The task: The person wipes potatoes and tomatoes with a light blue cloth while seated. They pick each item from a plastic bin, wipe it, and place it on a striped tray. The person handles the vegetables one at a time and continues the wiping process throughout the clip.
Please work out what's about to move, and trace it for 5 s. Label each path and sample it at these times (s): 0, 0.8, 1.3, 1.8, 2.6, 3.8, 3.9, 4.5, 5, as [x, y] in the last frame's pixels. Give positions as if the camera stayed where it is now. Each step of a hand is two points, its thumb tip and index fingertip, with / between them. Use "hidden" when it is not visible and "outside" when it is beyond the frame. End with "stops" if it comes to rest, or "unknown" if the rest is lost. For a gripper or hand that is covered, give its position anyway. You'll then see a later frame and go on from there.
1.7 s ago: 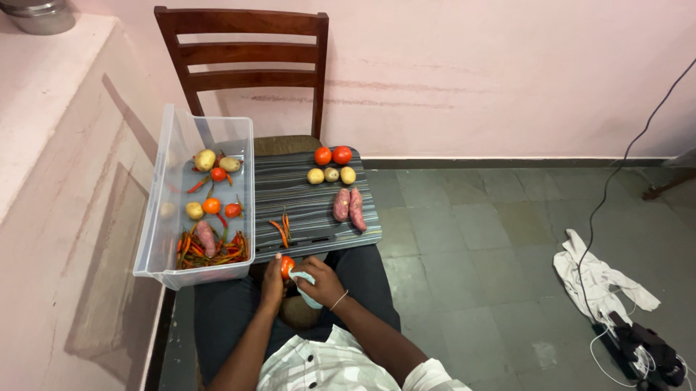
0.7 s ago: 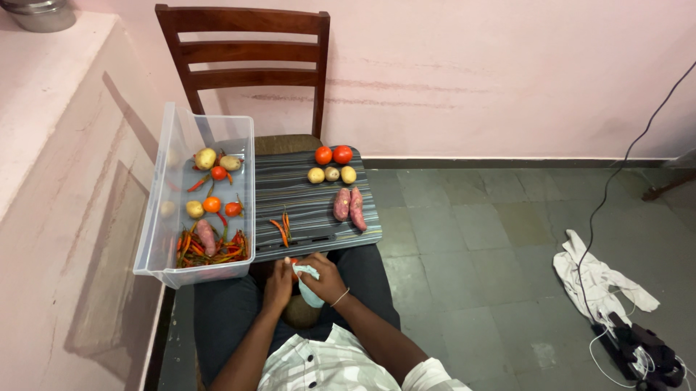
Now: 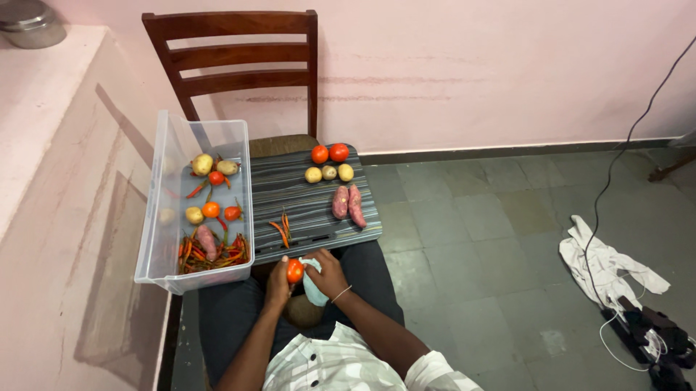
right hand: [306, 265]/[305, 258] [299, 277]/[297, 267] [301, 273]/[300, 265] [301, 272]/[300, 262] [301, 272]/[299, 264] [303, 269]/[302, 261] [302, 270]/[301, 261] [304, 267]/[303, 259] [296, 279]/[295, 269]

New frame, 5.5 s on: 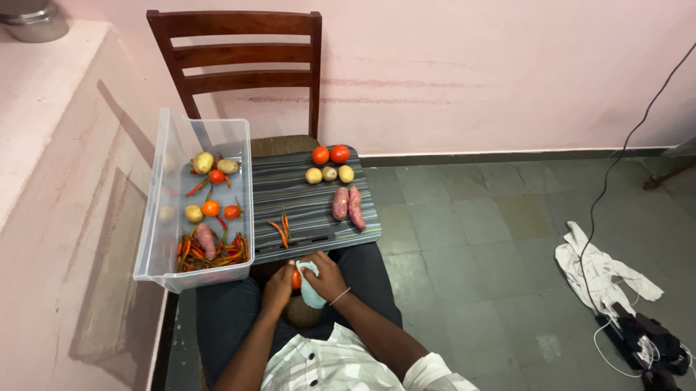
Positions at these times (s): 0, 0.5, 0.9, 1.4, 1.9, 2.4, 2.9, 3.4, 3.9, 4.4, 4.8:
left hand: [290, 265]/[292, 269] [277, 259]/[288, 265] [288, 261]/[293, 263] [288, 261]/[289, 258] [281, 259]/[290, 266] [288, 262]/[290, 261] [287, 261]/[293, 265] [280, 258]/[291, 264] [296, 267]/[295, 257] [280, 258]/[292, 268] [295, 268]/[294, 261]

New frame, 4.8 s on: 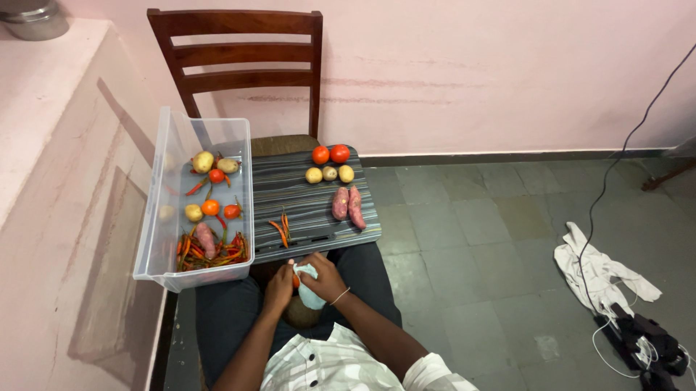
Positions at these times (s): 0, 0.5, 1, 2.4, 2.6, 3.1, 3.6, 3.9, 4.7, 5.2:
red tomato: [296, 279] [289, 268] [296, 279] [290, 265] [289, 269] [295, 277] [288, 268] [294, 274] [291, 272] [296, 278]
left hand: [295, 267]/[294, 260] [278, 258]/[291, 266] [294, 266]/[294, 263] [283, 258]/[290, 261] [279, 257]/[291, 263] [291, 263]/[295, 263] [277, 256]/[290, 263] [288, 260]/[295, 261] [284, 259]/[294, 268] [293, 263]/[296, 266]

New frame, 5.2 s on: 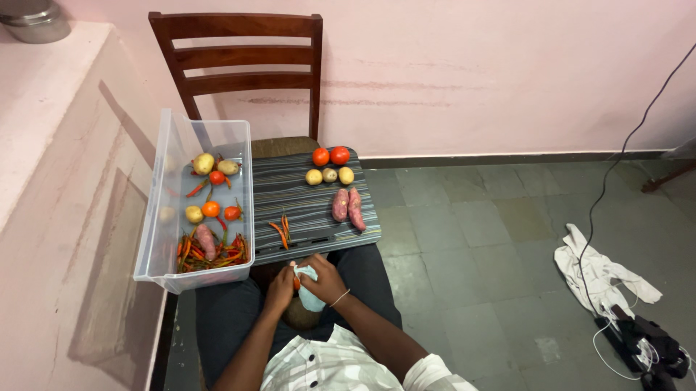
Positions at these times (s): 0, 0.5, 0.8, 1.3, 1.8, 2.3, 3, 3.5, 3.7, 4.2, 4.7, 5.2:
red tomato: [296, 280] [292, 273] [297, 280] [289, 271] [296, 281] [294, 273] [289, 263] [294, 203] [294, 187] [300, 167] stops
left hand: [294, 265]/[296, 268] [282, 261]/[293, 268] [292, 265]/[296, 268] [280, 259]/[290, 265] [292, 266]/[295, 271] [285, 261]/[296, 268] [280, 255]/[285, 255] [305, 205]/[287, 195] [307, 193]/[290, 178] [305, 175]/[296, 159] [309, 178]/[303, 160] [308, 181]/[302, 153]
right hand: [300, 276]/[302, 266] [302, 274]/[302, 265] [304, 271]/[304, 262] [301, 276]/[302, 268] [302, 276]/[303, 267] [304, 272]/[305, 264] [298, 289]/[296, 279] [302, 274]/[301, 266] [304, 271]/[304, 264] [307, 273]/[308, 268] stops

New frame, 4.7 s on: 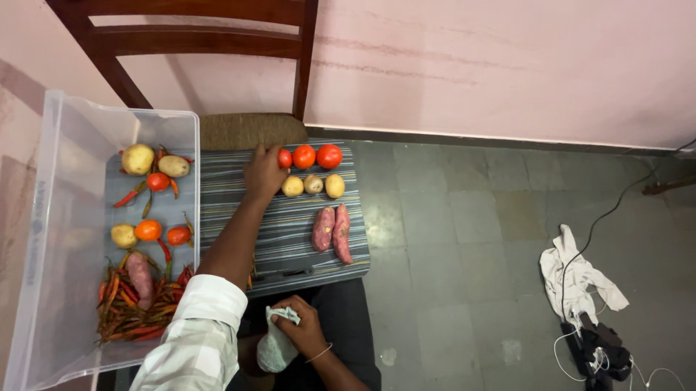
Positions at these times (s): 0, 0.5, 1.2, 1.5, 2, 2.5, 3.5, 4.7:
large yellow potato: [137, 159] [137, 159] [137, 159] [137, 159] [137, 159] [132, 156] [131, 159] [248, 330]
left hand: [287, 170]/[280, 145] [285, 175]/[280, 136] [150, 147]/[149, 137] [137, 206]/[139, 192] [141, 188]/[138, 176] [145, 172]/[133, 141] [154, 169]/[125, 142] [256, 314]/[254, 291]
right hand: [275, 318]/[275, 310] [275, 319]/[275, 311] [273, 314]/[274, 302] [263, 330]/[263, 312] [264, 332]/[267, 317] [265, 330]/[267, 314] [263, 336]/[266, 321] [280, 305]/[282, 297]

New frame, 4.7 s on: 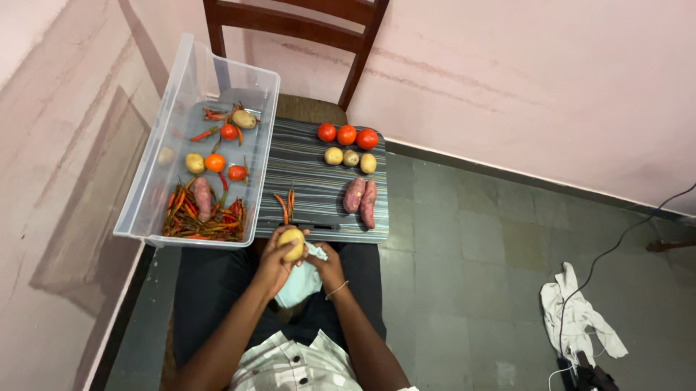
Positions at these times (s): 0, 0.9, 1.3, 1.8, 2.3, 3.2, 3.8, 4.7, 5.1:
light blue cloth: [299, 280] [297, 263] [308, 257] [317, 248] [301, 263] [306, 254] [311, 249] [300, 255] [309, 250]
large yellow potato: [290, 243] [276, 246] [281, 250] [295, 259] [282, 259] [287, 249] [296, 257] [277, 246] [289, 256]
left hand: [293, 243]/[293, 227] [271, 245]/[275, 232] [270, 245]/[281, 233] [292, 253]/[297, 241] [285, 249]/[282, 240] [292, 256]/[284, 231] [302, 269]/[293, 237] [283, 248]/[273, 229] [296, 260]/[288, 231]
right hand: [306, 256]/[308, 251] [297, 282]/[295, 242] [304, 263]/[307, 241] [311, 250]/[317, 238] [301, 267]/[300, 250] [306, 256]/[310, 239] [307, 254]/[312, 236] [300, 260]/[306, 242] [306, 256]/[312, 236]

